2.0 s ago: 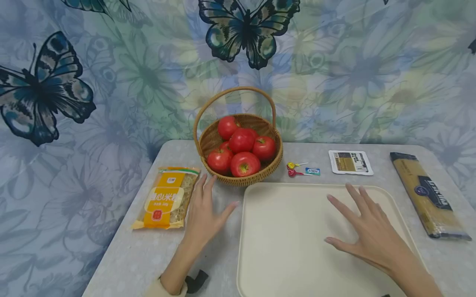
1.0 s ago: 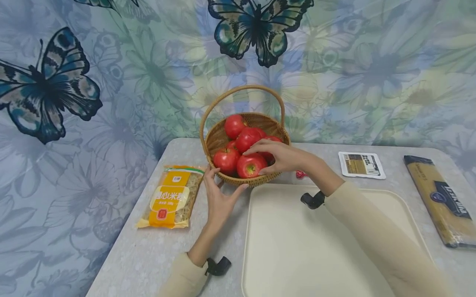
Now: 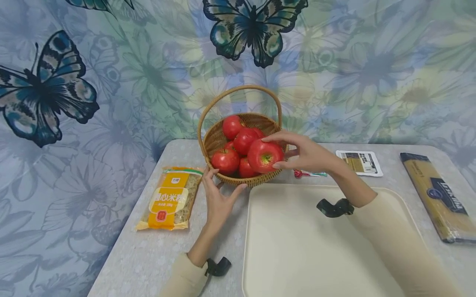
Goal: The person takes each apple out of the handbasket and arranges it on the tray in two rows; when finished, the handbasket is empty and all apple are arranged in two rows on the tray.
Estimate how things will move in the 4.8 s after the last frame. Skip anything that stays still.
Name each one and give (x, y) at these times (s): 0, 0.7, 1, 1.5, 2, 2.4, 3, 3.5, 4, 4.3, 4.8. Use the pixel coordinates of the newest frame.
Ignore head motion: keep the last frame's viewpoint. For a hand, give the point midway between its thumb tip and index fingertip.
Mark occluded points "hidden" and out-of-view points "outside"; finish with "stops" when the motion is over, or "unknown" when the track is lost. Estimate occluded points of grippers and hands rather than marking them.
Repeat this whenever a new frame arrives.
red apple: (265, 156) (281, 204) stops
red apple: (245, 141) (245, 141) (245, 141) (245, 141) (246, 141) (245, 141) (245, 140) (266, 145) (306, 188) (310, 200) (312, 203)
right hand: (263, 156) (279, 199) (275, 200) (274, 177) (240, 140) (235, 140) (236, 139) (264, 146) (300, 189) (305, 201) (309, 204)

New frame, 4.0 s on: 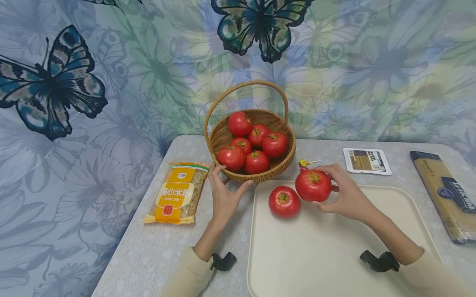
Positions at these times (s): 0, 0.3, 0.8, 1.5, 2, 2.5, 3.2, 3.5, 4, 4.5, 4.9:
red apple: (313, 186) (317, 198) (319, 201) (315, 202) stops
red apple: (231, 158) (231, 158) (231, 158) (231, 158) (231, 158) (231, 156) (231, 156) (231, 155) (269, 146) (346, 179) (360, 200)
right hand: (307, 187) (311, 199) (315, 202) (259, 149) (229, 151) (224, 157) (222, 157) (223, 158) (264, 149) (340, 186) (352, 206)

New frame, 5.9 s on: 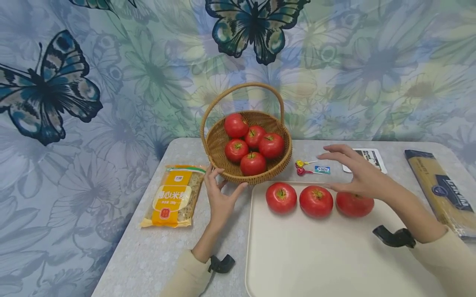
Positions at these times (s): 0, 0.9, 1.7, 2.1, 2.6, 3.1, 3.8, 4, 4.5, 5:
red apple: (237, 126) (237, 126) (237, 126) (234, 125) (233, 125) (246, 128) (353, 167) (386, 179) (391, 203) (390, 204)
right hand: (316, 173) (248, 122) (231, 118) (225, 123) (222, 125) (237, 129) (344, 173) (376, 184) (377, 209) (372, 190)

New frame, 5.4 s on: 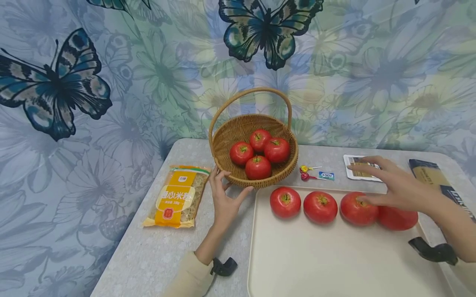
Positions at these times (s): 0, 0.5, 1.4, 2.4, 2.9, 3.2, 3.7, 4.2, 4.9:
red apple: (257, 167) (257, 167) (255, 168) (252, 167) (274, 164) (287, 204) (289, 238) stops
right hand: (348, 186) (281, 159) (242, 170) (241, 168) (264, 168) (278, 208) (278, 245) (279, 242) (266, 171)

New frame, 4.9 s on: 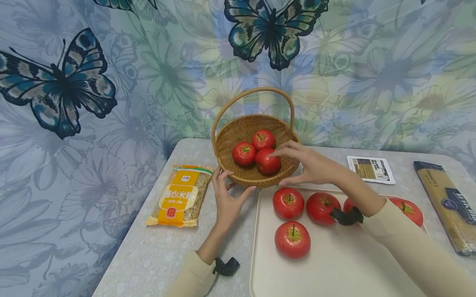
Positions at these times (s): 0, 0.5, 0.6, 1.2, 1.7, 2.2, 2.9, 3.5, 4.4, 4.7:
red apple: (268, 161) (267, 160) (267, 161) (266, 160) (281, 153) (322, 202) (333, 245) stops
right hand: (270, 171) (257, 158) (255, 160) (256, 160) (275, 155) (318, 201) (328, 242) (333, 240) (341, 235) (336, 219)

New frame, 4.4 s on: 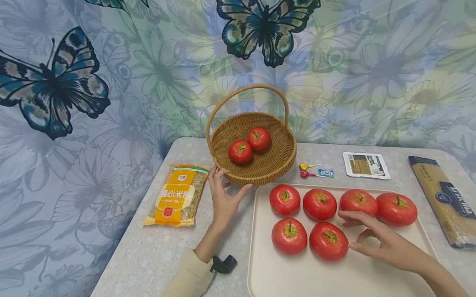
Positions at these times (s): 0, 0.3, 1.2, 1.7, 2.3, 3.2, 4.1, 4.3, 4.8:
red apple: (240, 152) (240, 152) (240, 152) (239, 152) (242, 157) (300, 158) (372, 242) stops
right hand: (336, 231) (332, 215) (236, 149) (230, 153) (234, 159) (295, 164) (363, 247) (359, 250) (357, 249)

